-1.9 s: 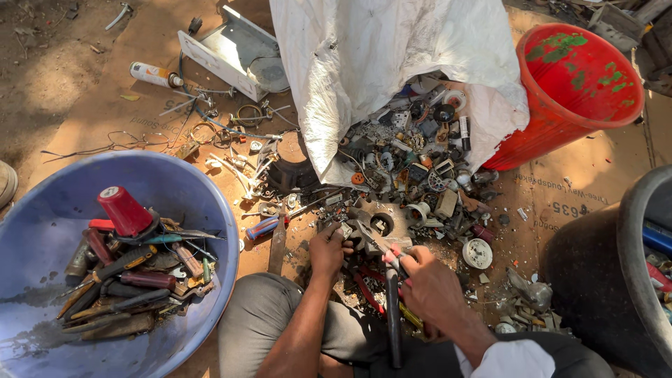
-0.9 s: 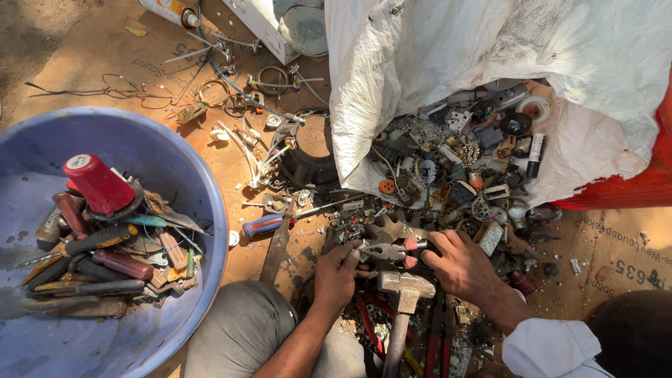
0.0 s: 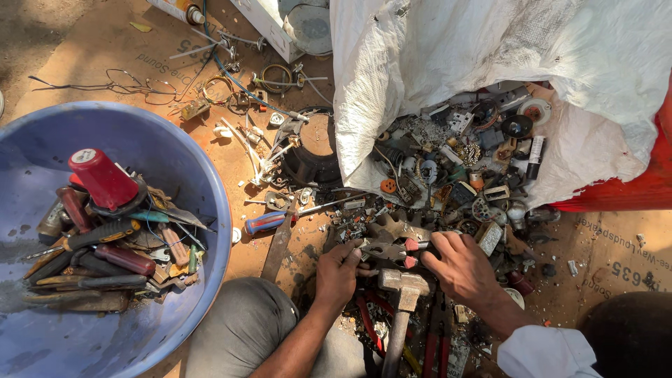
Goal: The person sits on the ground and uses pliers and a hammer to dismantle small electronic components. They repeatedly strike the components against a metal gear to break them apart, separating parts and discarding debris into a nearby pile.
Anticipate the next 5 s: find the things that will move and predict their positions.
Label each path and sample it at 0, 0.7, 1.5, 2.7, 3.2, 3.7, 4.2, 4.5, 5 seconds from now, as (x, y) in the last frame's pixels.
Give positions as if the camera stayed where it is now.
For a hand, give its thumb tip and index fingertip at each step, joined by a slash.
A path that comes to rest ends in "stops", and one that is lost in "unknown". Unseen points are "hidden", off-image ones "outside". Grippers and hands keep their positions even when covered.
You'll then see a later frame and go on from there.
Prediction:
red and black handled pliers: (408, 253) (421, 252) outside outside outside outside outside outside (369, 372)
small off-white electronic component: (360, 251) (366, 249) (361, 288) (361, 307) (362, 313) (361, 320) (357, 322) (356, 320) (363, 311)
left hand: (358, 251)/(364, 242) (358, 251)/(363, 242) (365, 264)/(369, 280) (358, 265)/(382, 315) (350, 281)/(373, 310) (360, 288)/(370, 319) (363, 296)/(366, 324) (353, 290)/(362, 315) (364, 286)/(373, 312)
right hand: (434, 261)/(432, 255) (437, 266)/(438, 255) outside outside outside outside outside outside outside

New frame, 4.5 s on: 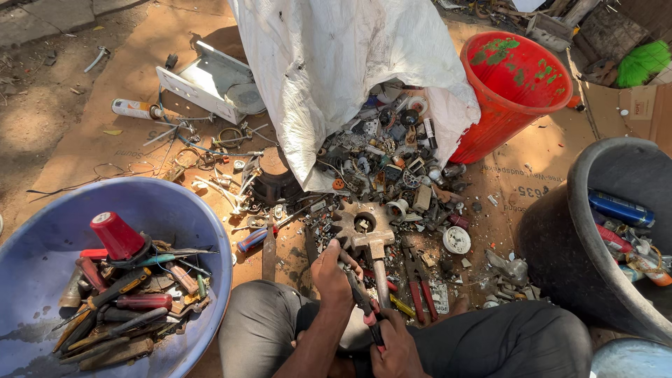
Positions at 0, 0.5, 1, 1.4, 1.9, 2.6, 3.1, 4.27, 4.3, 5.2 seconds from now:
red and black handled pliers: (370, 316) (369, 313) (369, 313) (375, 312) (372, 322) (384, 307) (389, 290) (374, 295) (374, 295) (380, 288)
small off-white electronic component: (341, 264) (345, 257) (342, 259) (348, 259) (351, 264) (367, 259) (361, 263) (338, 250) (339, 250) (346, 262)
left hand: (331, 242)/(344, 258) (337, 236)/(352, 257) (334, 236)/(352, 259) (342, 241)/(359, 260) (343, 242)/(359, 263) (353, 243)/(377, 254) (348, 244)/(369, 249) (319, 238)/(339, 242) (321, 237)/(341, 242) (339, 246)/(347, 254)
right hand: (376, 342)/(373, 319) (376, 355)/(366, 336) (384, 360)/(366, 337) (384, 352)/(373, 340) (390, 369)/(383, 352) (396, 341)/(396, 311) (400, 314)/(403, 297) (390, 333)/(377, 301) (390, 333)/(377, 300) (396, 313)/(393, 295)

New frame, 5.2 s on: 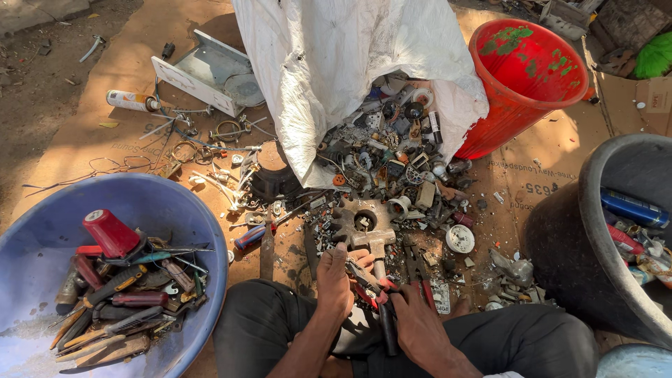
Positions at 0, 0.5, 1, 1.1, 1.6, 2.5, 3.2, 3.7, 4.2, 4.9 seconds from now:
red and black handled pliers: (381, 289) (375, 306) (373, 329) (376, 331) (385, 298) (372, 294) (374, 302) (378, 309) (382, 293) (384, 295)
small off-white electronic component: (346, 262) (346, 251) (349, 276) (347, 283) (337, 253) (340, 259) (345, 260) (349, 264) (346, 253) (351, 260)
left hand: (340, 246)/(348, 254) (342, 245)/(342, 270) (348, 260)/(349, 269) (343, 259)/(357, 278) (326, 240)/(336, 266) (325, 237)/(338, 267) (340, 237)/(352, 251) (349, 239)/(356, 255) (340, 232)/(347, 247) (353, 263)/(360, 252)
right hand: (397, 315)/(394, 296) (387, 335)/(379, 312) (389, 368)/(378, 357) (394, 370)/(388, 361) (391, 335)/(386, 297) (380, 326)/(377, 292) (383, 340)/(373, 322) (391, 353)/(371, 323) (394, 331)/(381, 306) (397, 329)/(384, 305)

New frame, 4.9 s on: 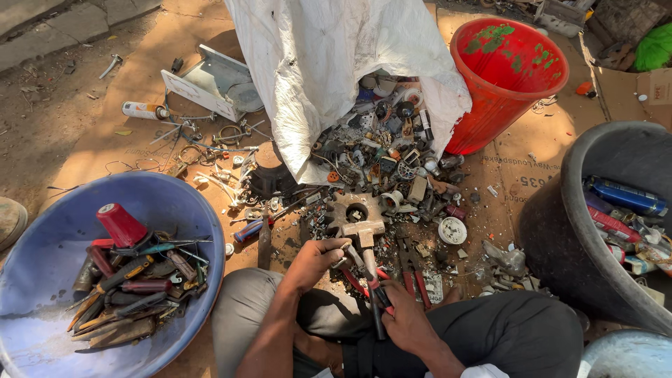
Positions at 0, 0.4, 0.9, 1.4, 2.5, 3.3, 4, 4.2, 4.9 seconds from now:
red and black handled pliers: (374, 282) (379, 289) (368, 291) (335, 295) (338, 278) (340, 295) stops
steel hammer: (370, 259) (370, 259) (370, 259) (370, 259) (370, 259) (368, 255) (362, 238) (383, 233) (370, 234)
small off-white electronic component: (342, 250) (336, 256) (340, 263) (314, 252) (309, 229) (324, 228) stops
left hand: (343, 252)/(351, 242) (330, 249)/(339, 239) (334, 254)/(339, 245) (323, 248)/(314, 240) (315, 227)/(306, 221) (326, 231)/(320, 222) (323, 235)/(321, 225) stops
right hand: (386, 314)/(374, 292) (390, 322)/(380, 307) (378, 324)/(379, 313) (335, 305)/(336, 291) (348, 308)/(353, 293) (367, 263)/(366, 276) (358, 255)/(369, 241) (369, 258)/(380, 241) (358, 250)/(369, 240)

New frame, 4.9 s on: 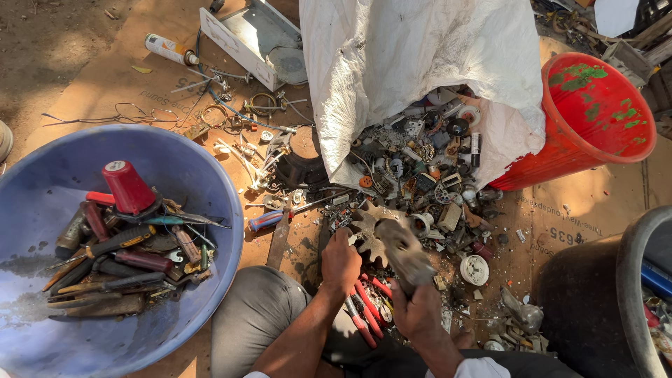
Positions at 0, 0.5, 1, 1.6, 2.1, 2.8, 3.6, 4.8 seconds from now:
red and black handled pliers: (358, 319) (358, 319) (358, 319) (358, 319) (358, 319) (365, 308) (373, 296) (378, 292)
steel hammer: (406, 265) (440, 277) (426, 253) (430, 266) (405, 271) (400, 296) stops
small off-white electronic component: (352, 238) (352, 239) (352, 237) (352, 239) (349, 237) (368, 258) (355, 258) (362, 262)
left hand: (348, 248)/(345, 234) (348, 247)/(345, 234) (348, 246)/(346, 232) (351, 246)/(345, 234) (352, 239)/(346, 229) (367, 263)/(368, 247) (351, 262)/(360, 246) (358, 268)/(365, 251)
right hand: (389, 278)/(401, 268) (406, 290)/(409, 285) (409, 280)/(417, 266) (406, 281)/(415, 267) (396, 292)/(394, 289) (348, 306)/(352, 311) (373, 333)/(376, 297) (372, 322)/(371, 302)

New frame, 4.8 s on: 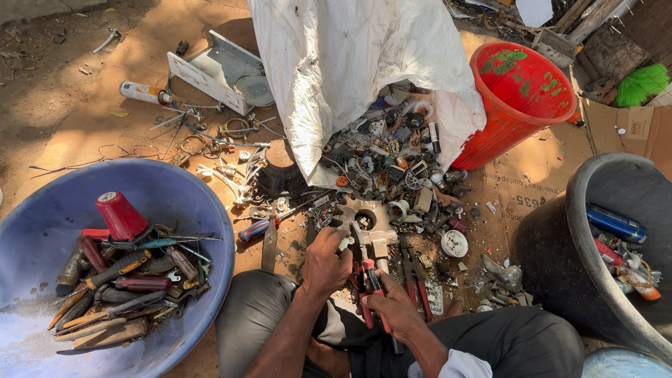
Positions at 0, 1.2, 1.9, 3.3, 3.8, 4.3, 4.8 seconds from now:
left hand: (342, 249)/(346, 232) (338, 233)/(353, 227) (342, 238)/(343, 226) (340, 241)/(336, 232) (345, 236)/(351, 229) stops
right hand: (365, 299)/(361, 282) (348, 289)/(350, 270) (351, 283)/(363, 263) (360, 284)/(361, 259) (350, 289)/(356, 266) (353, 301)/(350, 294) (352, 290)/(354, 267)

